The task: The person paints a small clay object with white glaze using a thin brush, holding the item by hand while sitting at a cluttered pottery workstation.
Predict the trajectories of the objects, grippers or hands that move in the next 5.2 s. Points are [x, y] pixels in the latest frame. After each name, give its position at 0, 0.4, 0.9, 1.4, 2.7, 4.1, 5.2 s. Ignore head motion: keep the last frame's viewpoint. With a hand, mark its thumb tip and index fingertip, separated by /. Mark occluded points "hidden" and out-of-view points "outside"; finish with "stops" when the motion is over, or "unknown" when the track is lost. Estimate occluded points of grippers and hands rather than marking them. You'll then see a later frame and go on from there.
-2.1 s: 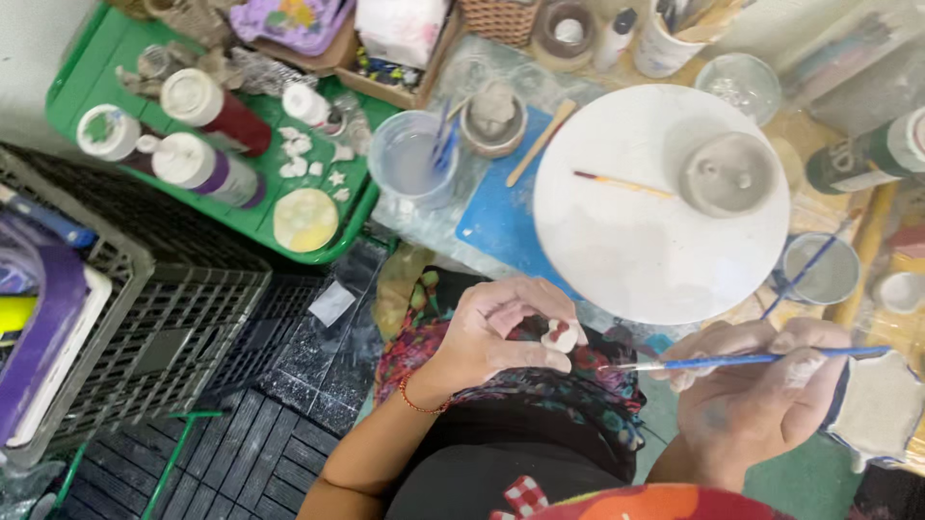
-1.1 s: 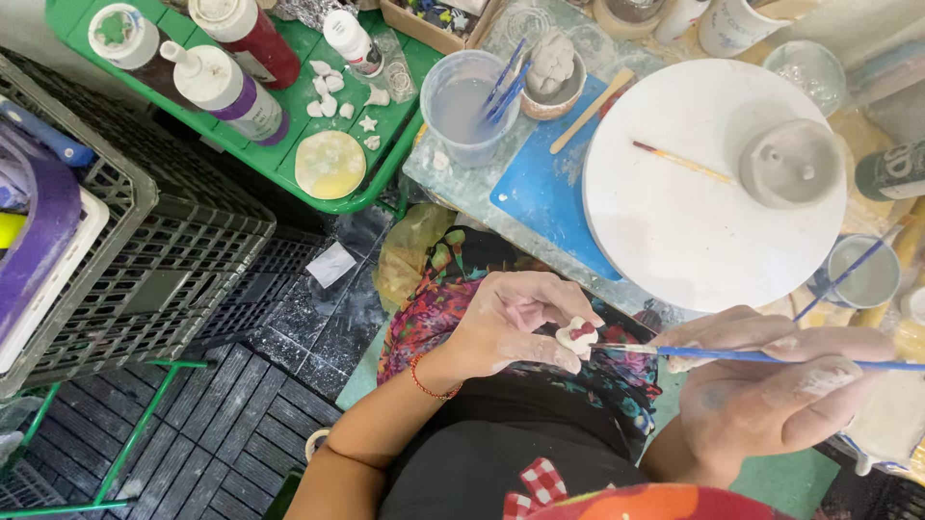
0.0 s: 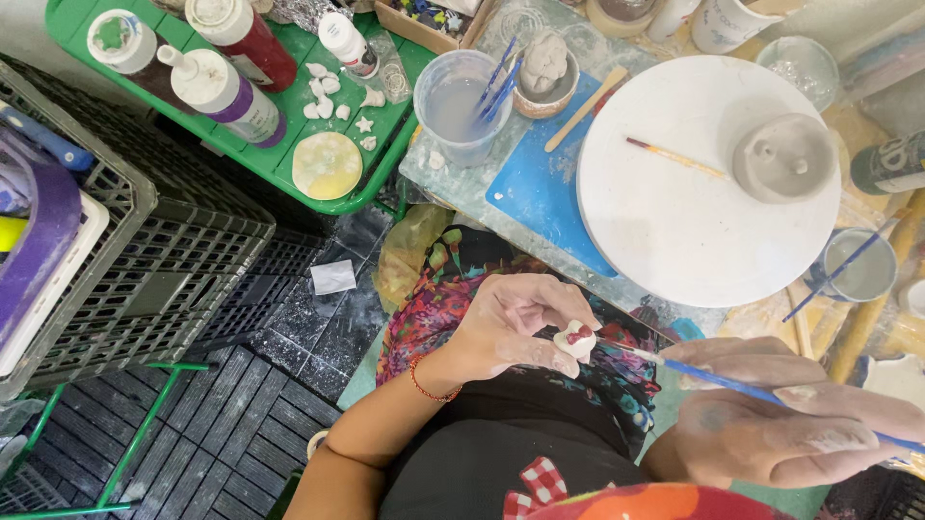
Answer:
small white clay figure with red bow: [575, 341] [576, 346] [569, 327] [567, 326] [468, 246] [522, 334] [543, 369]
thin blue-handled paintbrush: [754, 391] [745, 392] [703, 416] [659, 417] [574, 265] [699, 384] [682, 428]
left hand: [567, 371]/[580, 325] [566, 378]/[577, 331] [569, 361]/[555, 316] [570, 358]/[549, 308] [472, 262]/[467, 240] [515, 356]/[517, 321] [534, 395]/[537, 352]
right hand: [770, 381]/[856, 419] [745, 363]/[836, 424] [748, 475]/[742, 394] [671, 411]/[693, 401] [560, 245]/[563, 237] [768, 410]/[734, 381] [697, 450]/[668, 413]

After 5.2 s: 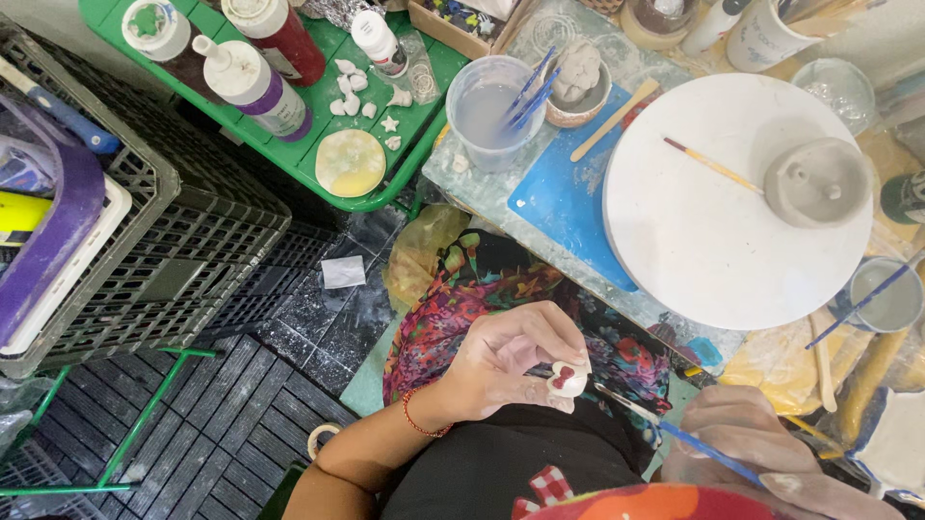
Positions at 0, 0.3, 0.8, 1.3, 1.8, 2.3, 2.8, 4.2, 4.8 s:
thin blue-handled paintbrush: [699, 445] [686, 447] [673, 455] [677, 455] [669, 452] [680, 454] [678, 449] [672, 454] [680, 451]
right hand: [715, 468]/[685, 429] [685, 463]/[686, 430] [670, 465]/[680, 432] [670, 466]/[694, 441] [647, 453]/[682, 432] [685, 475]/[685, 439] [677, 474]/[681, 438] [688, 491]/[676, 456] [671, 471]/[687, 434]

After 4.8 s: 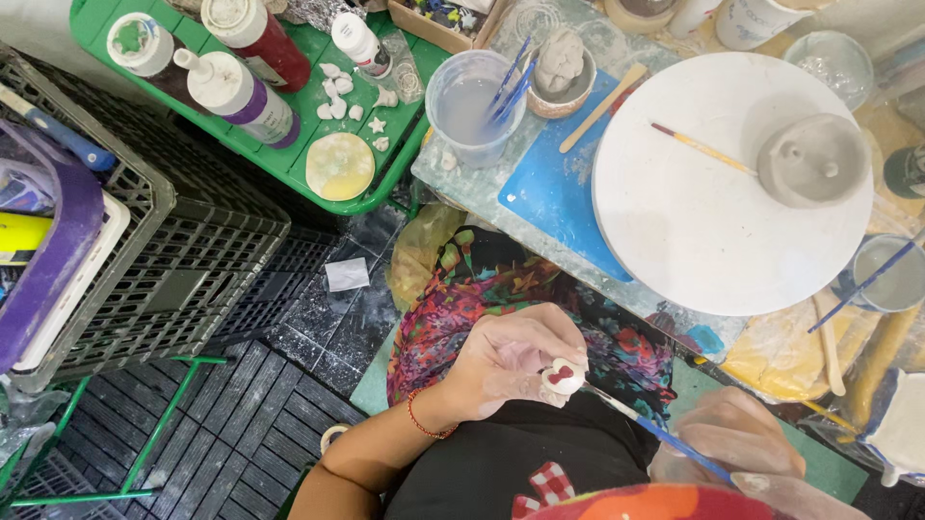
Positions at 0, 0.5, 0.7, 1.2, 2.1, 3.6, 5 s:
thin blue-handled paintbrush: [682, 446] [683, 444] [686, 447] [672, 446] [662, 451] [650, 455] [674, 449]
right hand: [673, 467]/[689, 429] [667, 441]/[688, 424] [664, 454]/[687, 433] [654, 458]/[680, 428] [659, 471]/[674, 449] [649, 464]/[661, 439] [713, 473]/[691, 438]

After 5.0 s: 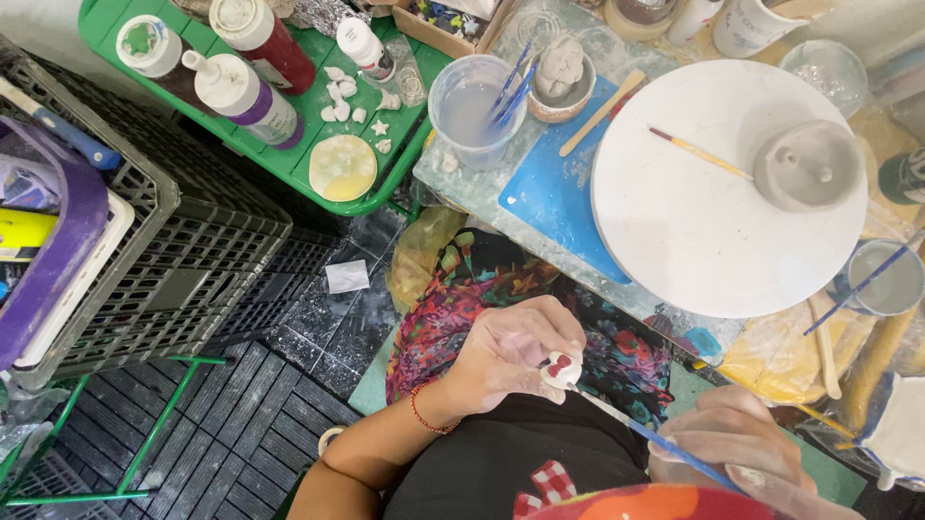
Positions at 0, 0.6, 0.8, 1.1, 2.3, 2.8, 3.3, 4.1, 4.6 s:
small white clay figure with red bow: [561, 370] [556, 367] [560, 369] [555, 367] [557, 369] [559, 365] [560, 364] [513, 317] [481, 270]
thin blue-handled paintbrush: [672, 449] [667, 452] [659, 453] [663, 453] [659, 450] [674, 444] [683, 441] [662, 361] [569, 242]
left hand: [554, 400]/[559, 361] [552, 398]/[556, 355] [554, 401]/[558, 359] [552, 399]/[556, 357] [548, 395]/[559, 358] [551, 386]/[567, 352] [549, 391]/[566, 352] [519, 331]/[515, 296] [485, 288]/[477, 260]
right hand: [711, 473]/[689, 439] [687, 484]/[686, 455] [667, 473]/[707, 437] [671, 478]/[685, 457] [668, 494]/[666, 461] [707, 467]/[689, 433] [708, 464]/[724, 440] [648, 350]/[632, 324] [575, 237]/[571, 228]

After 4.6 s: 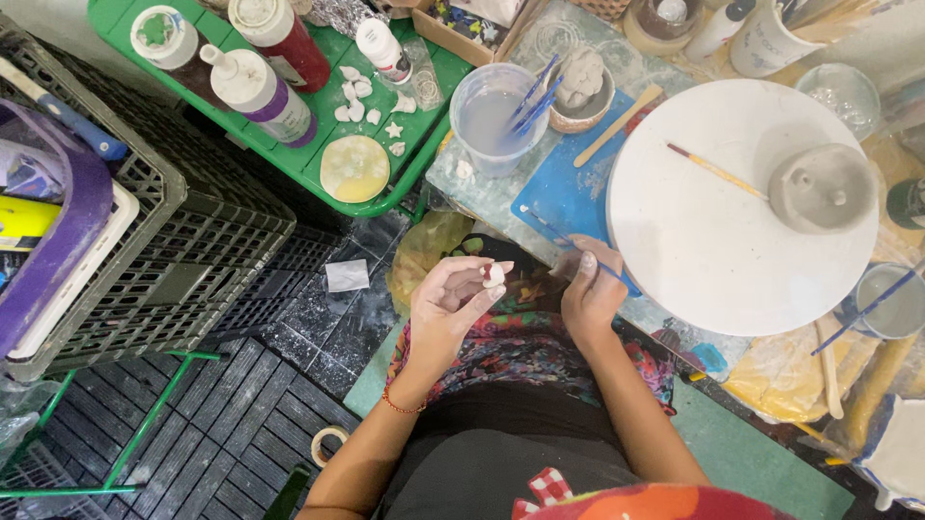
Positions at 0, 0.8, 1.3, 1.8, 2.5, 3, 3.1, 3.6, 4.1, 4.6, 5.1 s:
small white clay figure with red bow: [493, 276] [487, 269] [514, 302] [566, 366] [570, 367] [570, 367] [571, 367] [565, 364] [567, 366] [568, 366] [560, 365]
thin blue-handled paintbrush: [581, 251] [582, 250] [706, 366] [716, 426] [711, 449] [710, 442] [711, 441] [709, 441] [704, 447] [701, 444] [704, 451]
left hand: [496, 294]/[489, 266] [488, 288]/[482, 258] [518, 323]/[505, 295] [561, 392]/[557, 348] [563, 395]/[560, 349] [564, 393]/[559, 349] [564, 395]/[560, 351] [558, 392]/[558, 347] stops
right hand: [587, 246]/[583, 237] [579, 239]/[571, 230] [700, 361]/[692, 340] [768, 449]/[732, 409] [778, 469]/[753, 440] [820, 456]/[785, 423] [841, 455]/[806, 418] [783, 477]/[743, 436] [782, 480]/[751, 441] [769, 474]/[738, 434] [766, 472]/[731, 430]

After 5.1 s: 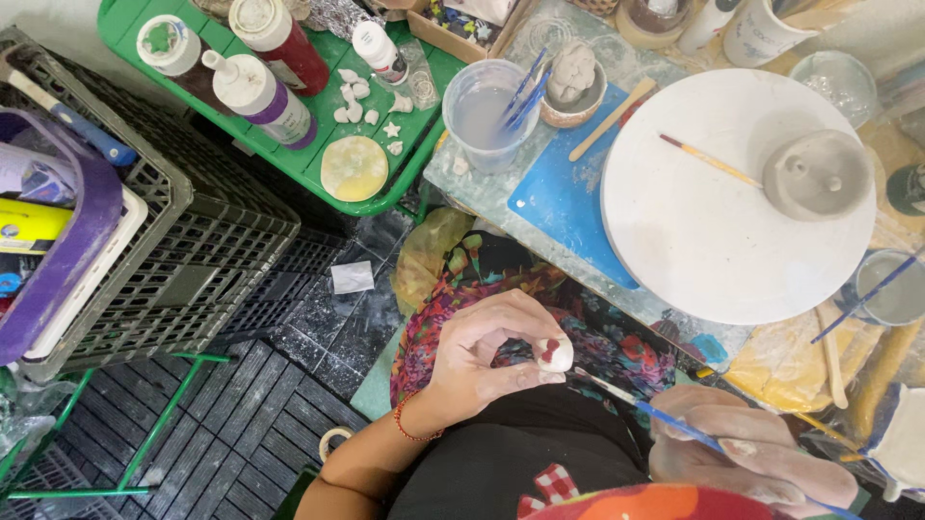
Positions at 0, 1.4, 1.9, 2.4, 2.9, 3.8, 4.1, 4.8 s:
small white clay figure with red bow: [554, 354] [564, 358] [557, 357] [561, 358] [558, 362] [565, 373] [562, 369] [556, 368]
thin blue-handled paintbrush: [702, 438] [696, 437] [703, 436] [683, 433] [700, 437] [706, 432] [707, 433] [690, 441]
left hand: [549, 383]/[552, 338] [555, 381]/[561, 340] [547, 381]/[550, 340] [551, 380]/[554, 341] [549, 385]/[554, 345] [553, 393]/[569, 353] [551, 388]/[568, 352] [545, 390]/[551, 352]
right hand: [765, 457]/[729, 416] [731, 446]/[748, 430] [738, 447]/[749, 430] [729, 449]/[734, 431] [760, 458]/[747, 429] [754, 460]/[758, 438] [750, 455]/[758, 436] [728, 441]/[749, 440]

